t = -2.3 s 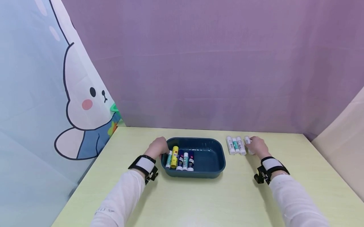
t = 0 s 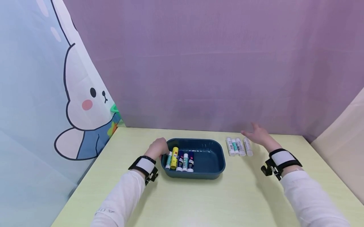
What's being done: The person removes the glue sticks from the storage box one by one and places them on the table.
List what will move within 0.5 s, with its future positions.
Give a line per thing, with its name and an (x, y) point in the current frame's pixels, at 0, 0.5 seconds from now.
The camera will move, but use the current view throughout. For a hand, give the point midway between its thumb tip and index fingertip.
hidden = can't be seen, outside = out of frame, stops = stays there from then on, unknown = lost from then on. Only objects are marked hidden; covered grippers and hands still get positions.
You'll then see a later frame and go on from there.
right hand: (246, 127) (237, 113)

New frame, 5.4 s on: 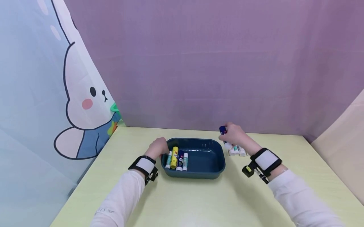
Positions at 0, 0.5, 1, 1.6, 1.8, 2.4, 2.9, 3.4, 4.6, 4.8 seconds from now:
navy glue stick with white base: (226, 137) (248, 133) (257, 141) (257, 146) (256, 146) stops
right hand: (222, 131) (243, 127) (253, 136) (255, 142) (255, 143) (254, 144) (253, 143) (253, 142) (230, 108) (214, 115)

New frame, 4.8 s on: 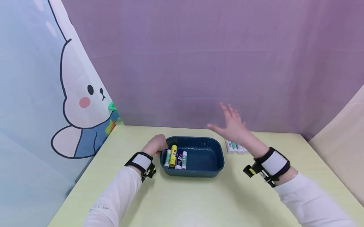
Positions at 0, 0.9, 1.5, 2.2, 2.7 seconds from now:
right hand: (214, 113) (182, 149) (182, 156) (181, 159) (181, 159)

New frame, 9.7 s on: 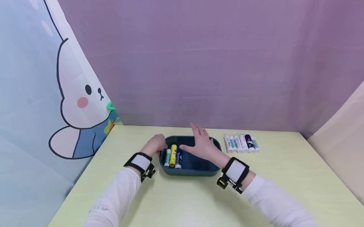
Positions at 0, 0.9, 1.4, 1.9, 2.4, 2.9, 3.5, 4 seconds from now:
navy glue stick with white base: (179, 159) (179, 159) (178, 158) (178, 158) (178, 157) (181, 156) (188, 148) (213, 128)
right hand: (185, 135) (176, 156) (175, 157) (174, 153) (176, 152) (177, 152) (181, 144) (205, 125)

